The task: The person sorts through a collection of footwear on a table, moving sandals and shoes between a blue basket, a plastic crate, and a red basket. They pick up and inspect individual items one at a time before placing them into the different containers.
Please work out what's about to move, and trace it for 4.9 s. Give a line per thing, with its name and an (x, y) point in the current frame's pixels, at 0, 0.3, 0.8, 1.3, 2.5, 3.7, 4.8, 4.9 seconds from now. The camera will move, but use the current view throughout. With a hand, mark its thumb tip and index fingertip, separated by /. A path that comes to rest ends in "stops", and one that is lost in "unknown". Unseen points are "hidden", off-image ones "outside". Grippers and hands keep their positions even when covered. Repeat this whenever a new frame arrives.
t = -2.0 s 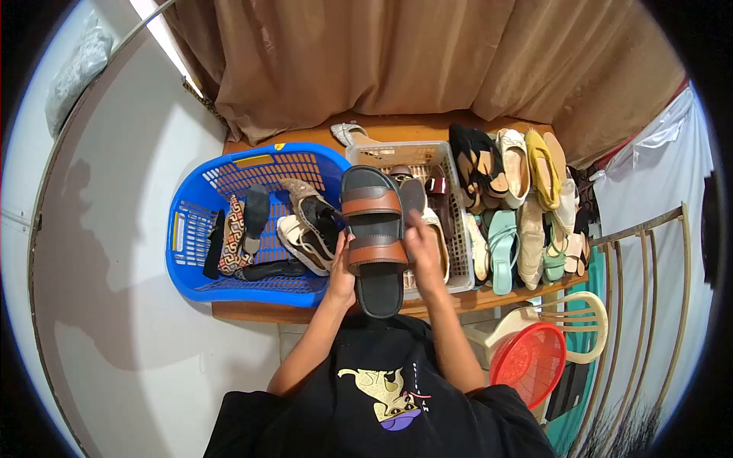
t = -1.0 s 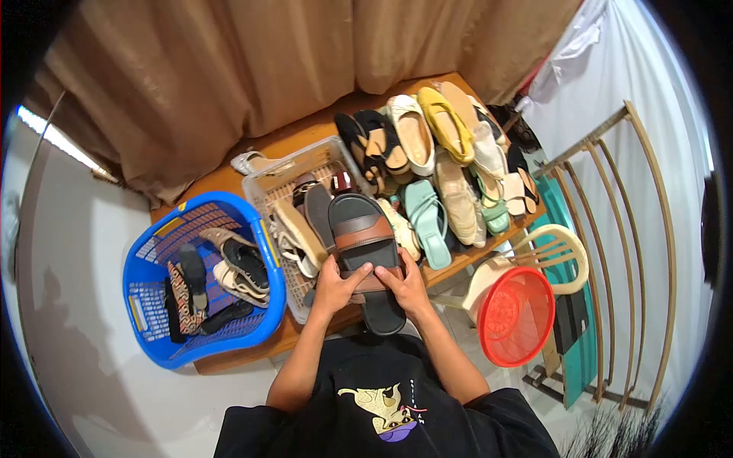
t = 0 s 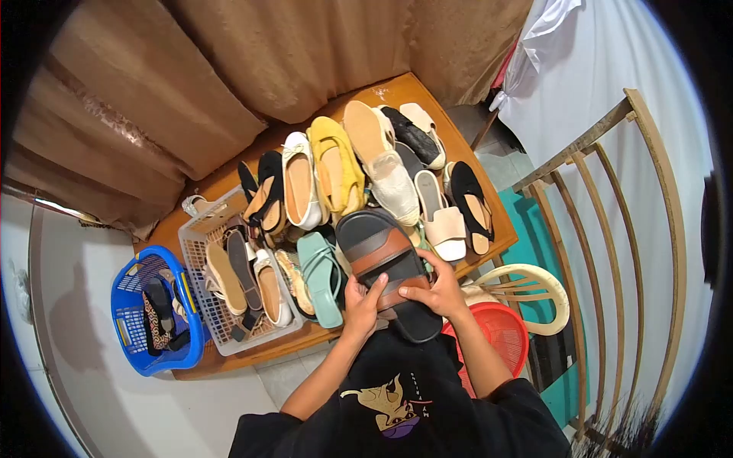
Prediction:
pair of black slides with brown straps: (387, 273) (455, 232) (444, 208) (439, 212) (445, 227) stops
cream strappy heeled sandal: (212, 282) (212, 282) (212, 282) (212, 282) (212, 282) (225, 284) (236, 278) (236, 283)
left hand: (384, 275)/(377, 259) (442, 247)/(417, 216) (455, 256)/(453, 224) (447, 262)/(448, 230) (305, 300)/(303, 292) (236, 306)/(219, 295) (232, 297)/(240, 297) (229, 302)/(238, 300)
right hand: (402, 292)/(408, 253) (466, 245)/(469, 216) (450, 215)/(458, 189) (450, 222)/(465, 192) (329, 291)/(319, 270) (248, 297)/(252, 289) (238, 301)/(253, 306) (238, 309)/(245, 306)

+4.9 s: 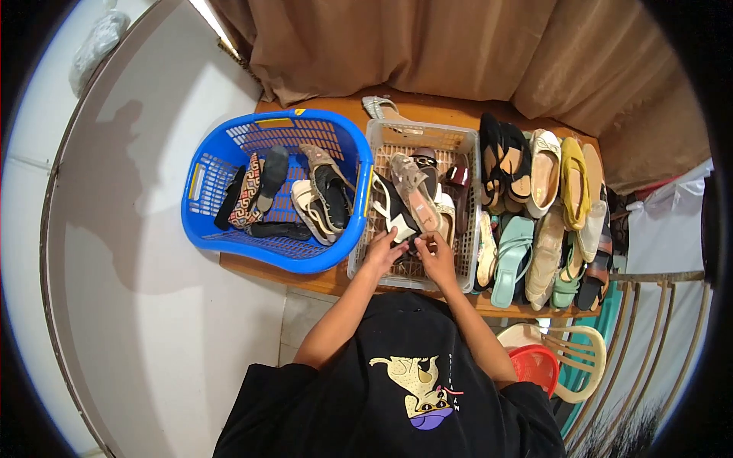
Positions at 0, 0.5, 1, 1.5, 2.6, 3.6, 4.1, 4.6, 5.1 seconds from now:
cream strappy heeled sandal: (392, 210) (397, 239) (384, 236) (403, 241) (403, 241) (390, 236) (397, 238) (423, 247) (408, 262)
cream strappy heeled sandal: (312, 211) (312, 211) (309, 208) (327, 208) (334, 184) (425, 229) (448, 211) (446, 261) (426, 258)
left hand: (395, 226)/(400, 229) (401, 266)/(405, 266) (281, 193)/(289, 187) (308, 189)/(304, 185) (285, 152)/(302, 151) (409, 259)/(396, 243) (395, 235)/(399, 220) (404, 228)/(424, 233) (413, 265)/(428, 242)
right hand: (416, 242)/(421, 243) (409, 252)/(417, 251) (364, 221)/(367, 215) (320, 206)/(327, 196) (314, 218)/(340, 193) (433, 264)/(453, 238) (482, 243)/(497, 223) (496, 210)/(480, 210) (474, 206)/(454, 209)

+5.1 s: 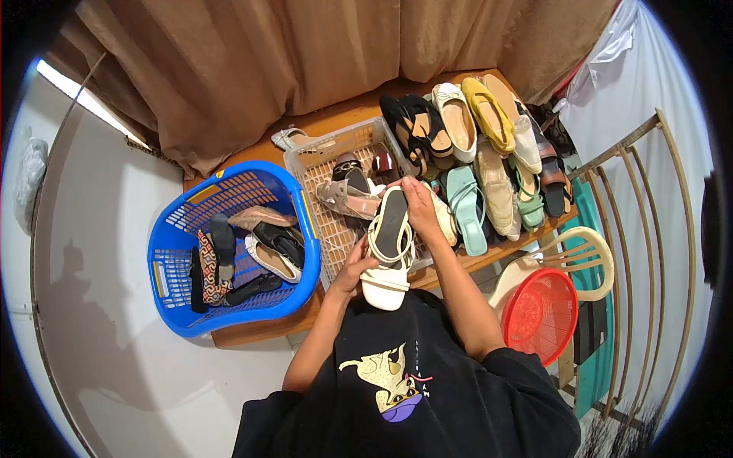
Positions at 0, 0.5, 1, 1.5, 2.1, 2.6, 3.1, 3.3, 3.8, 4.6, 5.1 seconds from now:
cream strappy heeled sandal: (372, 258) (395, 248) (444, 235) (491, 206) (454, 140) (456, 138) (458, 137) (459, 143) (463, 139) (464, 149) (464, 149)
cream strappy heeled sandal: (388, 247) (401, 232) (449, 220) (493, 181) (447, 117) (450, 112) stops
mint green thong sandal: (466, 210) (466, 210) (466, 210) (466, 210) (466, 210) (466, 210) (466, 210) (466, 210) (466, 210) (471, 229) (463, 200)
left hand: (376, 257)/(381, 232) (397, 245)/(394, 225) (451, 237)/(445, 214) (498, 194)/(490, 174) (449, 116)/(448, 110) (454, 103)/(438, 89) (462, 115)/(443, 86) (465, 118)/(446, 89) (464, 120)/(445, 103) (459, 209)/(453, 206) (442, 179)/(433, 179)
right hand: (404, 179)/(388, 191) (427, 232)/(423, 217) (473, 245)/(470, 229) (527, 203)/(518, 186) (475, 128)/(475, 115) (476, 131)/(479, 110) (484, 166)/(478, 131) (485, 170)/(478, 133) (486, 172)/(487, 137) (472, 201)/(472, 188) (485, 239)/(481, 204)

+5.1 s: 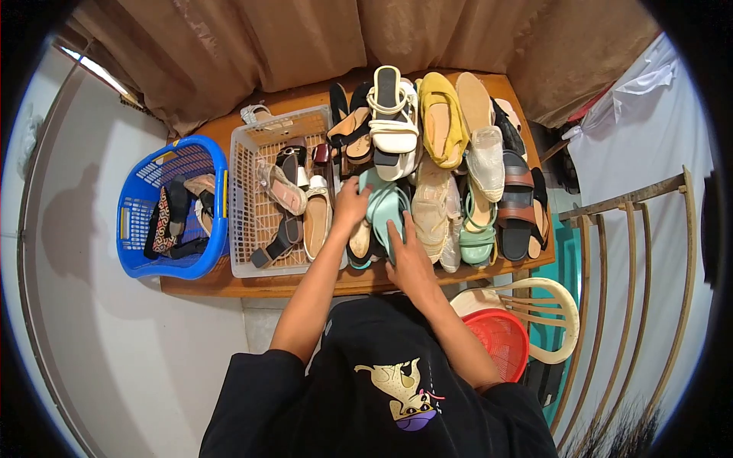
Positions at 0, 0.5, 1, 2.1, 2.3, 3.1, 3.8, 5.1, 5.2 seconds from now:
brown slide with gold-chain black strap: (292, 172) (292, 172) (292, 172) (290, 194) (284, 203) (291, 196) (298, 197) (315, 213) (316, 213)
black block-heeled shoe: (278, 242) (278, 242) (280, 238) hidden hidden hidden hidden (295, 237) (295, 237)
left hand: (369, 183)/(362, 180) (361, 200)/(356, 180) (281, 235)/(276, 220) (279, 234)/(277, 219) (279, 233)/(274, 215) (286, 240)/(284, 221) (284, 242)/(285, 221) (292, 176)/(272, 146) (299, 178)/(276, 148)
right hand: (391, 262)/(393, 222) (388, 267)/(386, 225) (311, 258)/(309, 227) (284, 239)/(284, 220) (272, 249)/(269, 224) (285, 238)/(286, 216) (299, 232)/(301, 219) (308, 219)/(312, 218) (305, 213)/(315, 218)

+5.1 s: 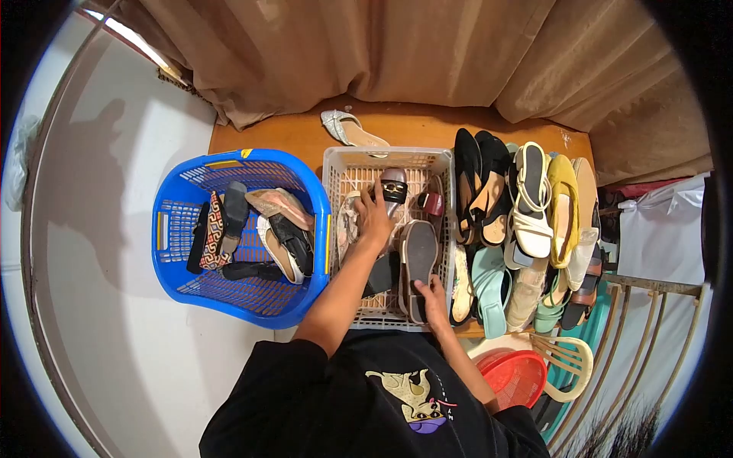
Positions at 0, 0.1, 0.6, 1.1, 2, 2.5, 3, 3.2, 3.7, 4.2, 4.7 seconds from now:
brown slide with gold-chain black strap: (418, 269) (419, 269) (429, 280) (431, 292) (425, 307) (428, 305) (417, 309) (410, 310) (413, 289) (401, 301) (433, 313)
brown slide with gold-chain black strap: (389, 204) (390, 204) (387, 208) (371, 262) (372, 272) (379, 273) (389, 286) (385, 278) (401, 256) (400, 268) (436, 281)
left hand: (392, 218)/(375, 181) (396, 219)/(374, 179) (380, 211)/(373, 193) (387, 298)/(374, 257) (310, 243)/(374, 235) (310, 232)/(380, 232) (334, 244)/(399, 248) (337, 238)/(396, 242) (396, 268)/(376, 236) (383, 280)/(382, 254) (408, 283)/(423, 274)
right hand: (420, 284)/(419, 279) (418, 278)/(421, 278) (410, 293)/(417, 275) (418, 293)/(423, 293) (464, 324)/(467, 310) (471, 318)/(476, 304) (454, 316)/(461, 302) (437, 316)/(451, 295) (433, 306)/(447, 284) (392, 317)/(431, 261) (420, 334)/(458, 287)

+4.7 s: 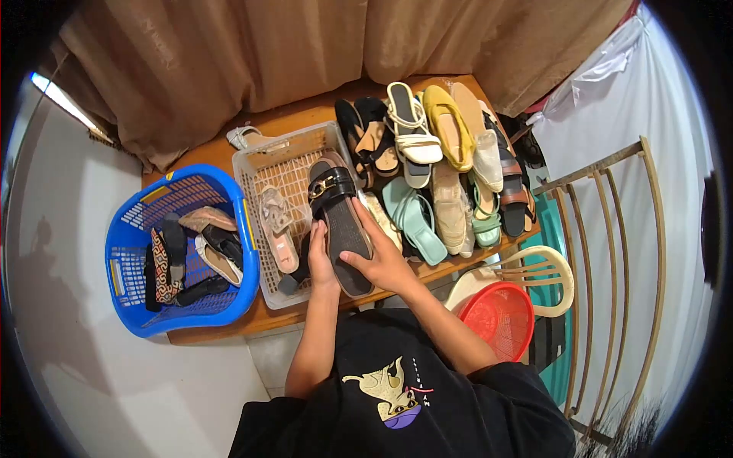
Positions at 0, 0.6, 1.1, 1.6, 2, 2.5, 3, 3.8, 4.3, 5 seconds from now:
brown slide with gold-chain black strap: (342, 229) (468, 181) (525, 156) (515, 153) (514, 156) (514, 158) stops
brown slide with gold-chain black strap: (337, 204) (453, 155) (517, 140) (506, 138) (506, 143) stops
black block-heeled shoe: (297, 270) (297, 270) (297, 270) (297, 270) (297, 270) (297, 270) (297, 270) (297, 270) (297, 270) (282, 259)
left hand: (321, 224)/(332, 214) (456, 175)/(454, 159) (524, 167)/(509, 147) (520, 172)/(513, 153) (519, 180)/(517, 161) (521, 185)/(519, 167) (524, 198)/(517, 175) (470, 220)/(465, 204) (337, 267)/(327, 256) (301, 285)/(295, 246)
right hand: (343, 257)/(356, 199) (492, 208)/(500, 163) (540, 161)/(537, 145) (525, 160)/(523, 142) (520, 164)/(524, 146) (519, 167)/(520, 153) (517, 173)/(520, 160) (485, 209)/(481, 193) (386, 263)/(375, 249) (337, 270)/(337, 254)

